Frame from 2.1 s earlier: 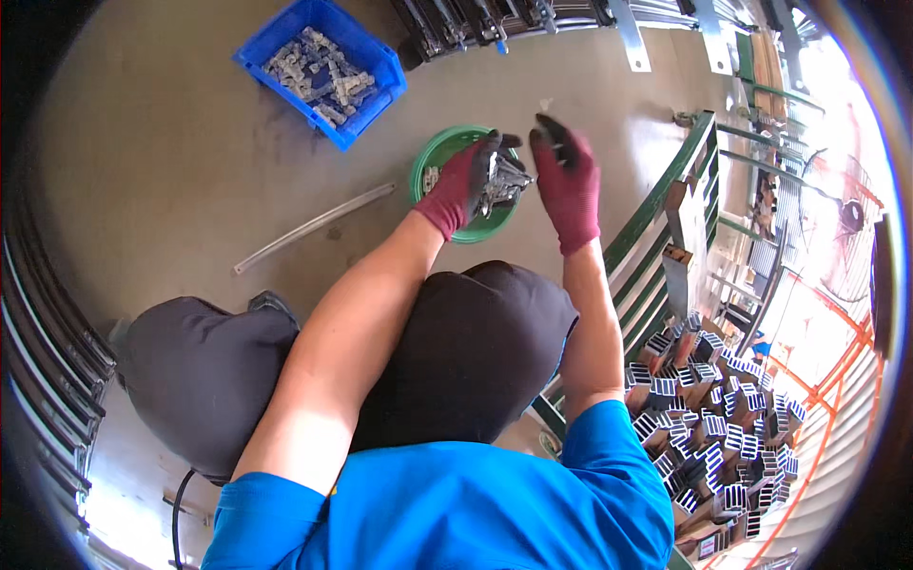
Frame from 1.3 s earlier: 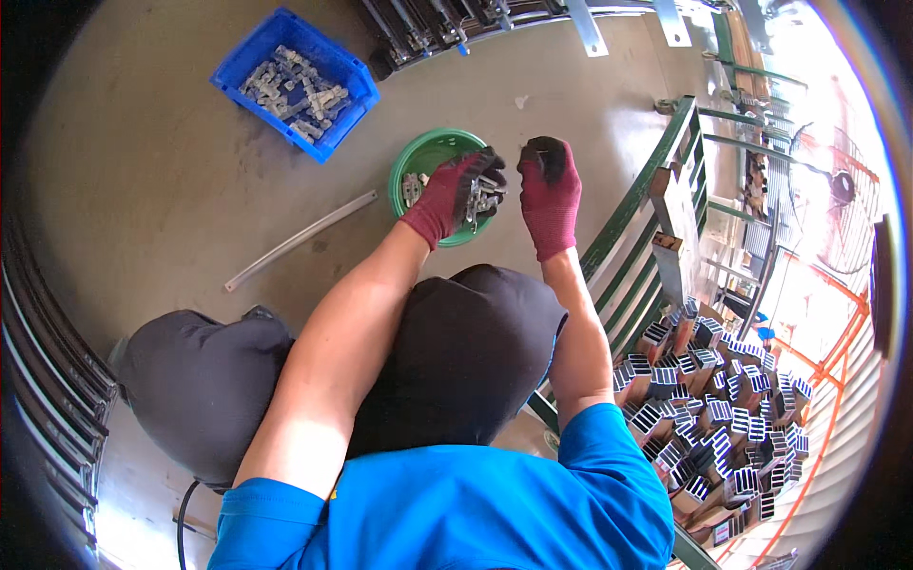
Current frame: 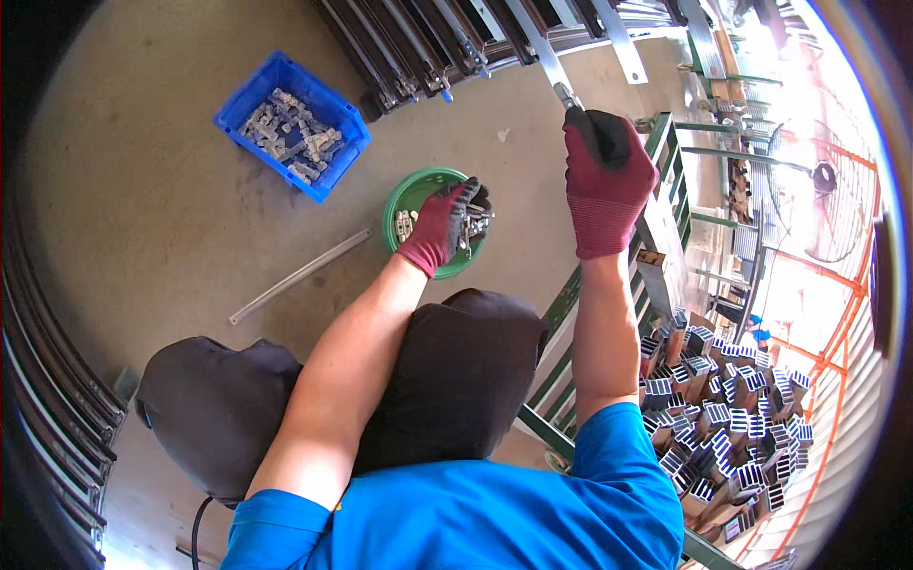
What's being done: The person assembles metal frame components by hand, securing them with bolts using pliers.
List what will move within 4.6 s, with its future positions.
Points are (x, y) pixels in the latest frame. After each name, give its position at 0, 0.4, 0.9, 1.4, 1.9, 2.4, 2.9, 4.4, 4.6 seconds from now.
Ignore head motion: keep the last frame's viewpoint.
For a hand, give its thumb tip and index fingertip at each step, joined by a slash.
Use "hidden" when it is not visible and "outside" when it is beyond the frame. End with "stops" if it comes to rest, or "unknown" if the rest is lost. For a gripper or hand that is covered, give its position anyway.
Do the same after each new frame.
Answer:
first bunch of metal latches: (475, 224) (479, 219) (478, 213) (490, 214) (484, 220) (480, 219) stops
small metal latch: (568, 98) (534, 36) (547, 51) stops
small metal latch: hidden hidden hidden (502, 192) (558, 160) (642, 88) (621, 32) (626, 25) (626, 25)
left hand: (475, 180)/(483, 191) (476, 179)/(487, 191) (472, 172)/(491, 176) (498, 189)/(507, 180) (492, 183)/(496, 183) (487, 184)/(491, 181) (488, 184)/(493, 184) (479, 170)/(490, 173) (478, 170)/(489, 174)
right hand: (571, 123)/(582, 122) (542, 58)/(550, 65) (500, 188)/(502, 183) (512, 199)/(513, 198) (564, 179)/(562, 174) (626, 116)/(635, 125) (617, 66)/(619, 76) (700, 115)/(705, 114) (705, 114)/(708, 115)

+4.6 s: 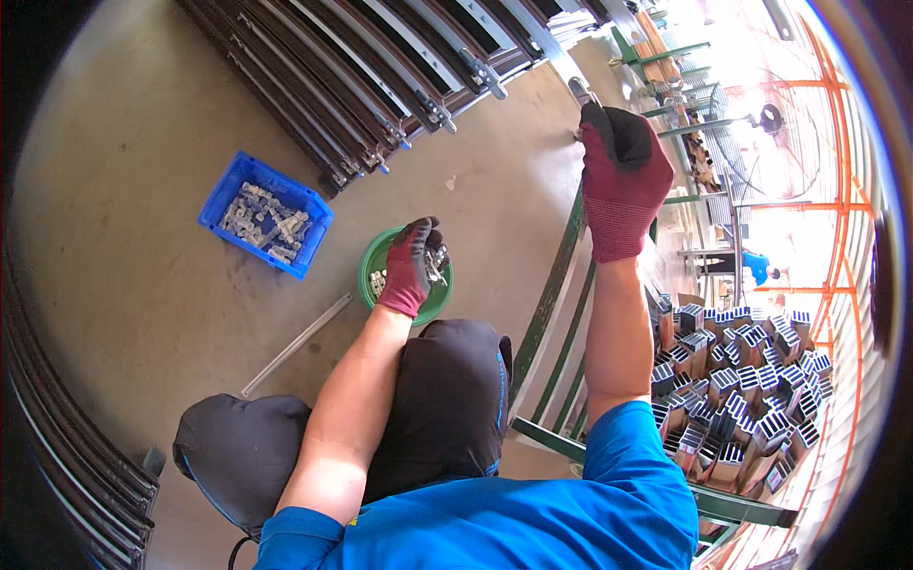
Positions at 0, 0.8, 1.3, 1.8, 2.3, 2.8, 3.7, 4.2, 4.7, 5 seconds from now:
first bunch of metal latches: (434, 262) (434, 258) (436, 236) (436, 223) (432, 231) (431, 232) (462, 246) (467, 242) (455, 240) (458, 235)
small metal latch: (582, 93) (532, 30) (543, 37) (554, 45) stops
small metal latch: hidden hidden hidden (477, 213) (648, 47) (615, 8) stops
small metal latch: hidden hidden hidden hidden hidden hidden hidden (740, 60) (703, 25) outside
left hand: (426, 223)/(437, 224) (425, 220)/(436, 220) (418, 201)/(429, 195) (410, 196)/(422, 186) (411, 199)/(421, 191) (409, 201)/(420, 193) (461, 215)/(471, 205) (465, 216)/(476, 211) (455, 213)/(465, 209) (456, 207)/(465, 202)
right hand: (589, 121)/(595, 120) (549, 53)/(557, 65) (499, 196)/(505, 177) (495, 235)/(492, 218) (662, 81)/(679, 70) (626, 37)/(636, 39) (475, 238)/(479, 219) (731, 98)/(734, 82) (703, 49)/(698, 52) outside/(677, 5)

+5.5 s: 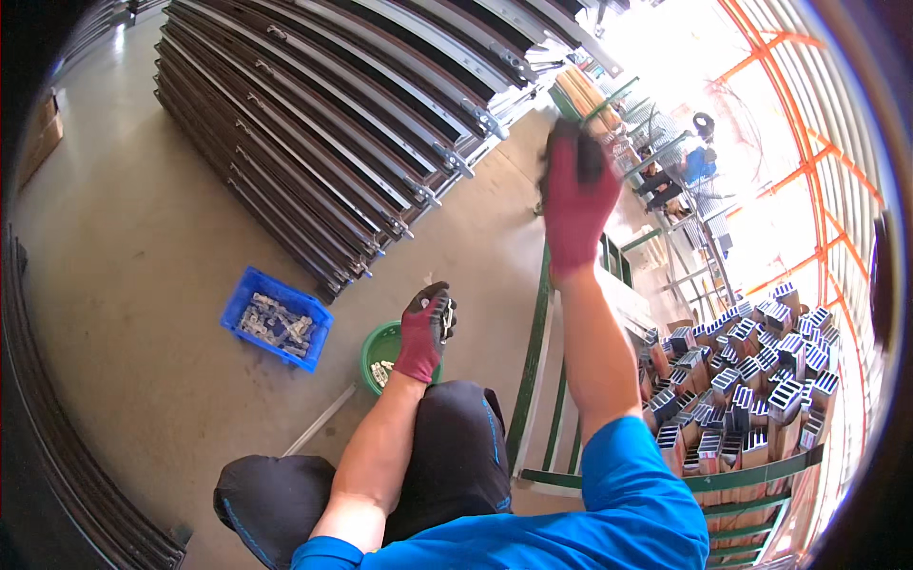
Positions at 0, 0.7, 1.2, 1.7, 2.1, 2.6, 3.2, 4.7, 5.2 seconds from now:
first bunch of metal latches: (447, 316) (434, 319) (432, 318) (437, 319) (431, 306) (435, 305) hidden hidden hidden
second bunch of metal latches: (382, 372) (382, 372) (382, 372) (382, 372) (382, 372) (382, 372) (382, 372) (398, 344) (406, 364)
small metal latch: hidden hidden (624, 85) (579, 37) (574, 35) (574, 35) (574, 35) hidden hidden
small metal latch: hidden hidden hidden hidden hidden (447, 297) (671, 58) hidden hidden
left hand: (441, 295)/(445, 286) (432, 295)/(439, 293) (431, 295)/(436, 292) (435, 291)/(442, 290) (429, 289)/(435, 279) (434, 290)/(438, 282) (386, 362)/(377, 352) (422, 361)/(407, 338) (402, 385)/(403, 364)
right hand: (538, 148)/(540, 143) (594, 175)/(591, 162) (635, 106)/(639, 100) (599, 59)/(589, 62) (438, 313)/(443, 301) (459, 304)/(460, 298) (685, 83)/(682, 67) (648, 165)/(640, 164) (425, 374)/(428, 353)

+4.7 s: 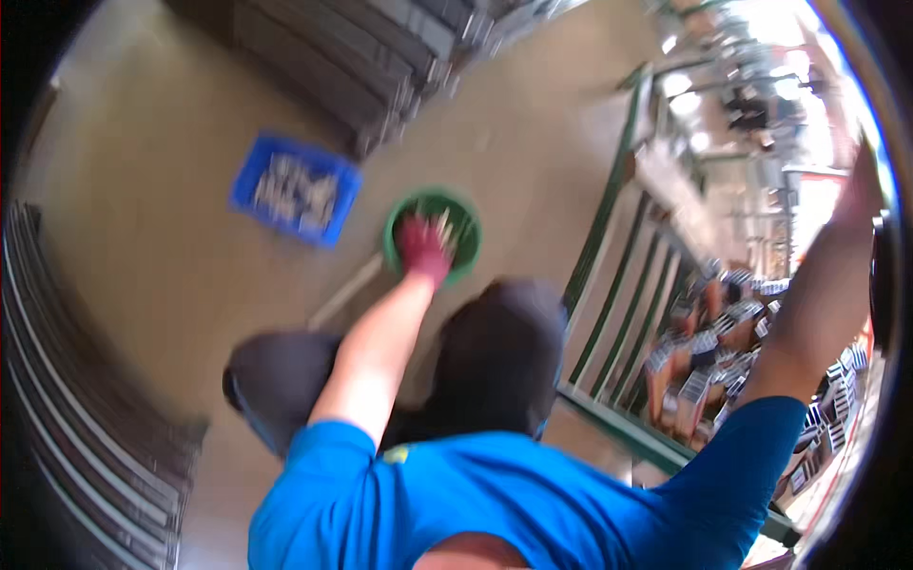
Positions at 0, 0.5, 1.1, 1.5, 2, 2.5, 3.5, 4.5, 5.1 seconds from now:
second bunch of metal latches: (439, 228) (450, 246) (449, 243) (471, 214) (678, 227) hidden hidden hidden hidden
left hand: (465, 247)/(452, 219) (440, 270)/(445, 247) (446, 256)/(437, 244) (450, 231)/(448, 221) (527, 227)/(516, 214) unknown
right hand: (768, 108)/(757, 103) (465, 263)/(472, 240) (478, 250)/(477, 241) (464, 229)/(461, 218) (583, 260)/(570, 266) unknown

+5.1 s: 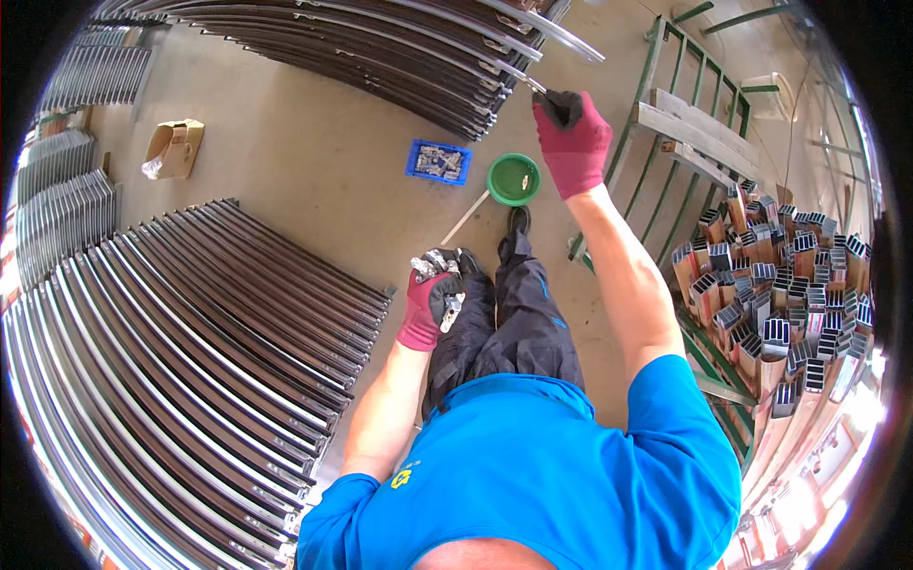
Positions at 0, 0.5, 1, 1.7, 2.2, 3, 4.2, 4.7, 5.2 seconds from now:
second bunch of metal latches: (439, 275) (446, 269) (475, 275) (473, 288) (472, 283) (484, 269) (498, 270) (494, 259) (504, 266)
small metal latch: hidden hidden (476, 251) (548, 62) (541, 54) hidden hidden hidden hidden
small metal latch: hidden hidden hidden hidden hidden (491, 248) (598, 58) (540, 27) (534, 22)
left hand: (460, 285)/(455, 286) (461, 269)/(460, 266) (486, 261)/(496, 243) (483, 280)/(481, 270) (480, 276)/(479, 266) (504, 252)/(507, 238) (511, 260)/(514, 247) (507, 247)/(510, 228) (527, 255)/(534, 238)
right hand: (535, 101)/(554, 102) (496, 81)/(513, 74) (487, 266)/(461, 238) (557, 85)/(567, 72) (543, 75)/(563, 71) (501, 252)/(500, 222) (602, 78)/(610, 76) (548, 46)/(561, 34) (535, 251)/(529, 227)

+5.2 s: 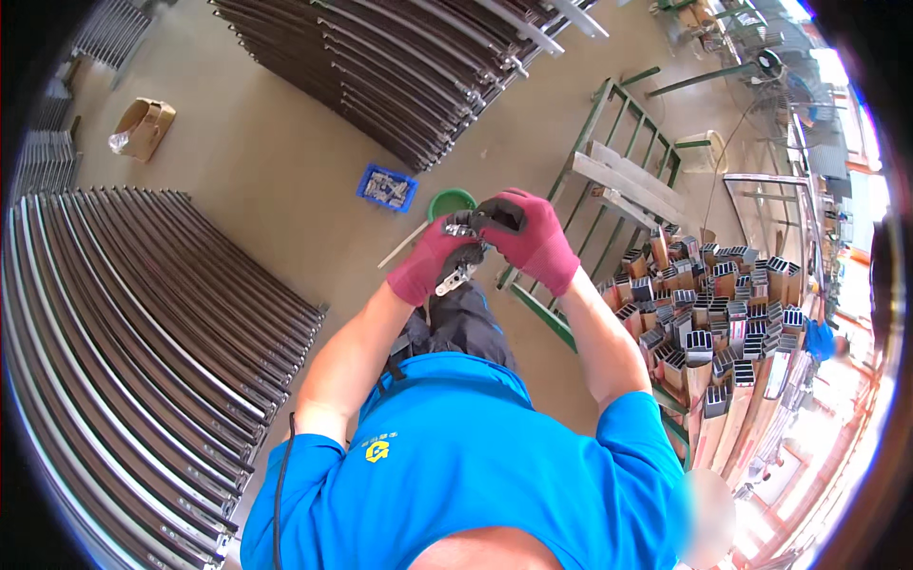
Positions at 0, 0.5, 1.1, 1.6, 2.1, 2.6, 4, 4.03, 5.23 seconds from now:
second bunch of metal latches: (459, 245) (469, 252) (470, 245) (470, 238) (471, 228) (470, 234) (471, 228) (470, 224) (514, 189)
small metal latch: (474, 225) (560, 77) (558, 61) (553, 50) hidden hidden hidden hidden hidden
small metal latch: hidden hidden hidden hidden hidden (506, 221) (557, 3) outside hidden
left hand: (479, 236)/(485, 225) (481, 250)/(485, 238) (484, 243)/(485, 234) (484, 239)/(483, 226) (486, 224)/(489, 216) (495, 234)/(501, 230) (483, 211)/(489, 204) (483, 208)/(489, 201) (496, 152)/(522, 160)
right hand: (490, 226)/(487, 208) (570, 99)/(578, 84) (567, 87)/(579, 69) (557, 73)/(571, 68) (539, 74)/(556, 53) (520, 216)/(518, 206) (560, 18)/(576, 19) (561, 16)/(576, 18) (559, 181)/(545, 166)

